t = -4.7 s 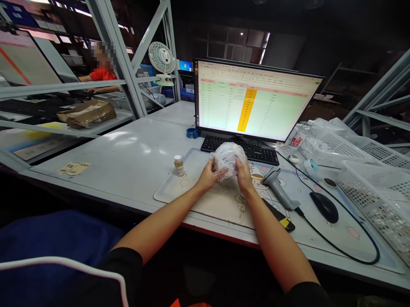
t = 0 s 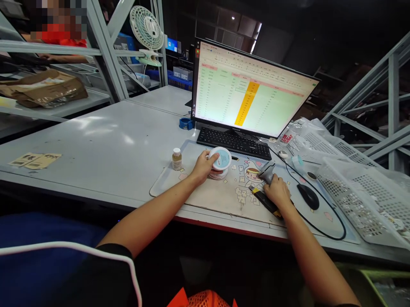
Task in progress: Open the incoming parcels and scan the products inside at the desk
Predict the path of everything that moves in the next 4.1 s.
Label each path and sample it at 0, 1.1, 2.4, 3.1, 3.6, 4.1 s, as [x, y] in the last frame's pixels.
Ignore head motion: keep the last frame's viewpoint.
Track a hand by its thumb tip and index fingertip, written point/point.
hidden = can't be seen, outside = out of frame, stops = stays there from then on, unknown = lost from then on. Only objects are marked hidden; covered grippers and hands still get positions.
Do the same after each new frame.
white round tin: [220, 159] [207, 151] [224, 165] [232, 158] [217, 161] [214, 163]
gray barcode scanner: [269, 176] [261, 171] [268, 178] stops
left hand: [221, 152]/[214, 155] [204, 147]/[201, 142] [231, 175]/[229, 152] [221, 156]/[217, 156] [208, 144]/[217, 141] [210, 144]/[220, 148]
right hand: [269, 184]/[273, 177] [258, 176]/[263, 172] [231, 154]/[219, 153] [246, 150]/[227, 149] [218, 166]/[220, 147] [210, 176]/[212, 152]

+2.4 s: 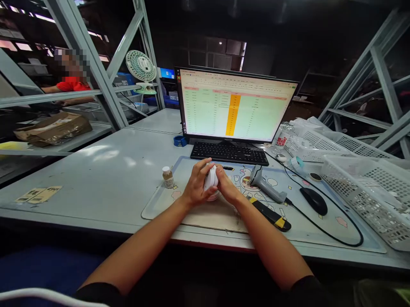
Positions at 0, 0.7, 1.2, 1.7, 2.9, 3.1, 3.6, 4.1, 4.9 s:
white round tin: [211, 178] [218, 170] [205, 175] [204, 178] [207, 170] [211, 174] [208, 172] [207, 170] [211, 171]
left hand: [217, 188]/[215, 165] [206, 170]/[204, 170] [192, 160]/[204, 154] [196, 158]/[209, 161] [200, 167]/[207, 158] [214, 179]/[214, 161] [206, 173]/[210, 159] stops
right hand: [216, 167]/[207, 166] [229, 161]/[214, 161] [204, 180]/[208, 160] [199, 191]/[199, 167] [204, 179]/[209, 159] [217, 165]/[210, 163] [208, 176]/[206, 178] [209, 174]/[214, 164] [214, 170]/[215, 162]

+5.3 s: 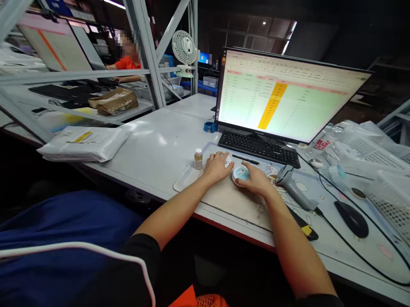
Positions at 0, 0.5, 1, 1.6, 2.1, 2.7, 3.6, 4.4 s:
white round tin: [224, 164] hidden hidden [239, 178] stops
white round tin: [241, 175] [244, 167] [245, 166] [242, 160] [240, 161] [240, 161] [241, 163] [244, 169]
left hand: [234, 163]/[230, 154] [246, 180]/[248, 149] [242, 171]/[249, 156] [237, 160]/[243, 152] unknown
right hand: [236, 178]/[240, 162] [251, 154]/[234, 157] [247, 163]/[236, 163] [237, 166]/[235, 153] [236, 165]/[236, 153] [238, 172]/[242, 149] [238, 164]/[235, 154] [252, 153]/[235, 174]

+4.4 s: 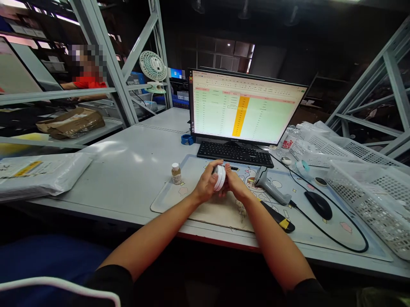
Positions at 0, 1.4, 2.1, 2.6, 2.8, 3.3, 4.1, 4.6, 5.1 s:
white round tin: [219, 177] [209, 170] [215, 175] [213, 178] [214, 178] [214, 178] [207, 172] stops
black computer mouse: [318, 206] [318, 206] [318, 206] [318, 206] [319, 204] [315, 201] [318, 200] [323, 200] [323, 198]
left hand: [215, 174]/[222, 163] [203, 161]/[212, 159] [220, 177]/[220, 159] [217, 189]/[217, 170] [216, 192]/[217, 170] [217, 190]/[217, 170] [246, 172]/[248, 167] [260, 164]/[261, 156] [262, 163]/[264, 159]
right hand: [227, 161]/[215, 184] [213, 172]/[213, 162] [220, 169]/[212, 174] [277, 169]/[275, 163] [315, 193]/[316, 186] [313, 203]/[314, 191] stops

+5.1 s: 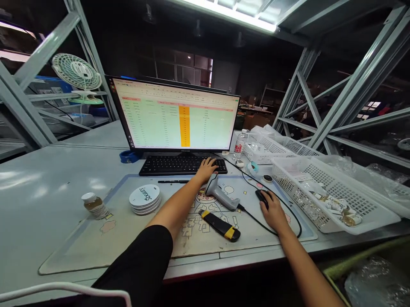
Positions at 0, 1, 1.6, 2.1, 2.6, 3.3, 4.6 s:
gray barcode scanner: [220, 193] [220, 193] [211, 196] [206, 200] [213, 200] [205, 209] [230, 192]
small bottle with white cap: [95, 206] [89, 205] [137, 201] [132, 203] [138, 204] [143, 210] [159, 226]
black computer mouse: [263, 199] [258, 210] stops
left hand: [217, 171]/[218, 167] [94, 197]/[89, 190] [139, 199]/[140, 185] [138, 203]/[137, 187] [142, 203]/[142, 190] [147, 207]/[145, 193] [162, 238]/[161, 233]
right hand: [263, 201]/[261, 191] [236, 196]/[239, 187] [208, 208]/[211, 207] [204, 215]/[206, 214] [209, 213]/[209, 211] [198, 227]/[201, 225] [191, 173]/[195, 170]

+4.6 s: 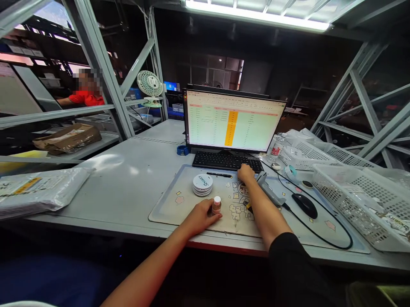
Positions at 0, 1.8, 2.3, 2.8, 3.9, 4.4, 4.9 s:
gray barcode scanner: [270, 191] [270, 191] [270, 191] [270, 191] [270, 191] [263, 183] [239, 191]
black computer mouse: [305, 205] [302, 203] [300, 203] [300, 203] hidden [293, 214] [293, 214]
white parcel with yellow label: [37, 189] [37, 189] [37, 189] [29, 193] [205, 220] [204, 222] [202, 227]
right hand: [235, 169]/[237, 166] [297, 201]/[301, 195] [297, 203]/[299, 194] [297, 203]/[300, 195] [277, 193]/[279, 188] [261, 190]/[266, 190] [245, 202]/[250, 200]

